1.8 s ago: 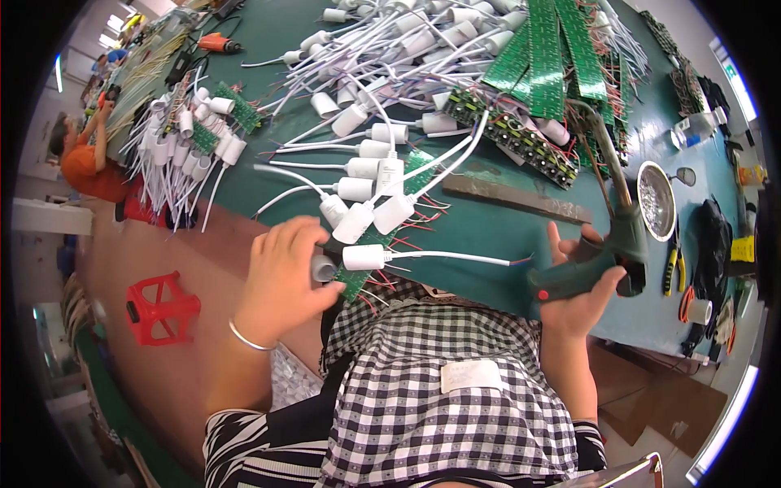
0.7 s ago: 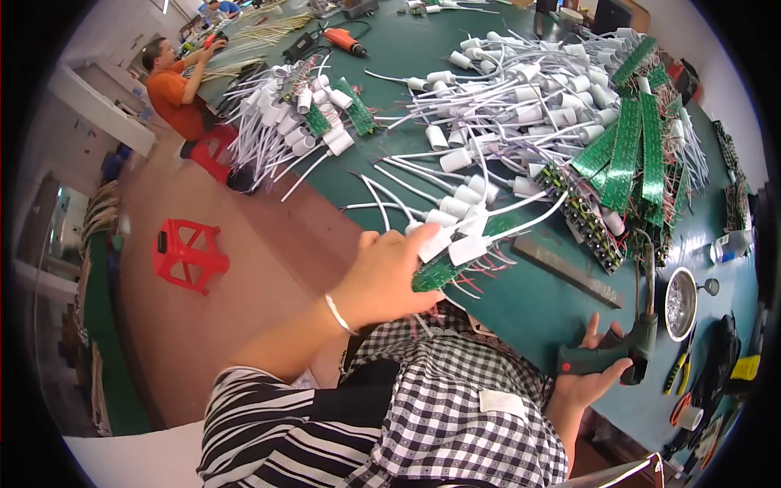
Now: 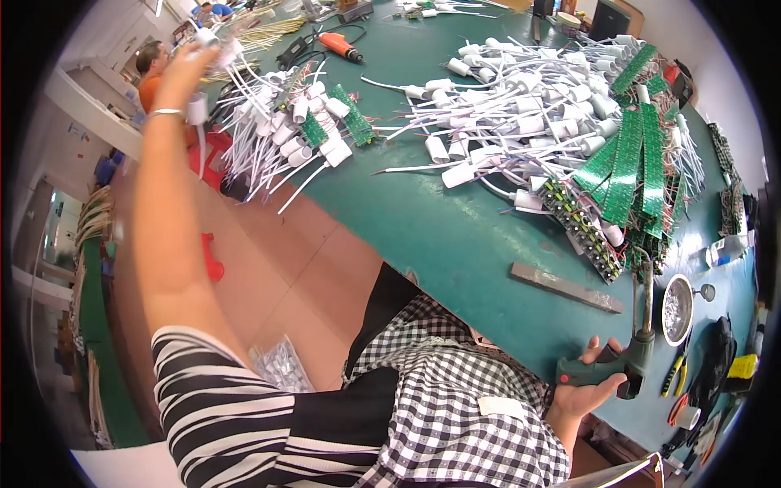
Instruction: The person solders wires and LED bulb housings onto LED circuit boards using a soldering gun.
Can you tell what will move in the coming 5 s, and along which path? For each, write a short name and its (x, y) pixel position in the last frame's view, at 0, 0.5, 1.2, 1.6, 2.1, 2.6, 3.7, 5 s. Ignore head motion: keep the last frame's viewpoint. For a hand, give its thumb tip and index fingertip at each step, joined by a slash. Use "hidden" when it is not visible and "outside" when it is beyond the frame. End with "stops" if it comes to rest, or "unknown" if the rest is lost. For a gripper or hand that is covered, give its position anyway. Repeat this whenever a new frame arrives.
dark green soldering gun: (636, 354) (635, 350) (629, 366) (629, 367) (633, 374) (636, 371) (640, 367) (627, 362)
circuit board strip with white housings attached: (217, 55) (207, 68) (289, 72) (282, 85) stops
green circuit board strip: (582, 228) (582, 228) (582, 228) (583, 232) (539, 210) (493, 299) (518, 303) (519, 300)
flat metal bar: (566, 288) (566, 288) (566, 288) (566, 288) (566, 288) (566, 288) (568, 314) (564, 320)
left hand: (211, 54)/(201, 49) (174, 51)/(177, 55) (287, 71)/(269, 67) (541, 211)/(561, 214) (482, 216)/(488, 206) (490, 331)/(491, 328) (516, 298)/(535, 283) (487, 79)/(481, 69)
right hand: (628, 377)/(615, 341) (624, 377)/(621, 345) (617, 391)/(618, 351) (617, 394)/(620, 358) (622, 397)/(625, 363) (625, 395)/(627, 360) (629, 391)/(629, 358) (620, 385)/(619, 359)

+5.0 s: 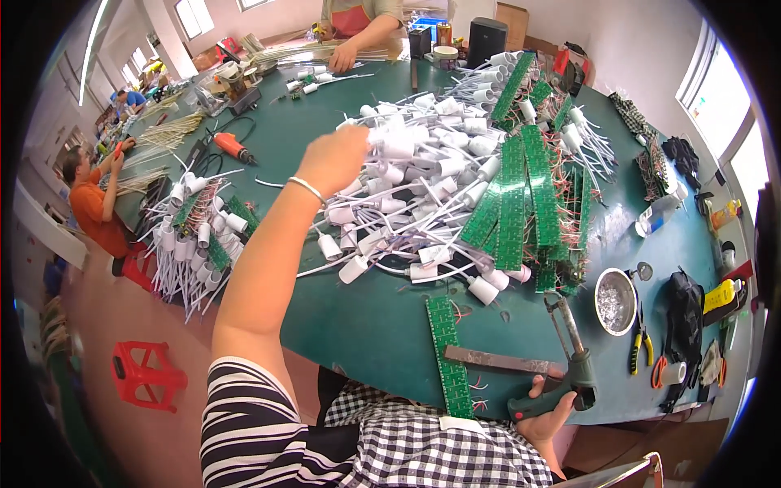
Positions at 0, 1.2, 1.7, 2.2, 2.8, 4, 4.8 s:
dark green soldering gun: (578, 370) (576, 373) (560, 352) (514, 356) (505, 366) (497, 369) (499, 368)
white bulb housing with wire: hidden (378, 207) (399, 314) (410, 307) stops
left hand: (366, 159)/(359, 150) (383, 223)/(383, 209) (412, 316)/(410, 308) stops
right hand: (577, 393)/(570, 369) (572, 399)/(563, 370) (555, 379)/(539, 360) (503, 388)/(513, 359) (488, 405)/(495, 381) (479, 406)/(493, 381) (480, 412)/(490, 386)

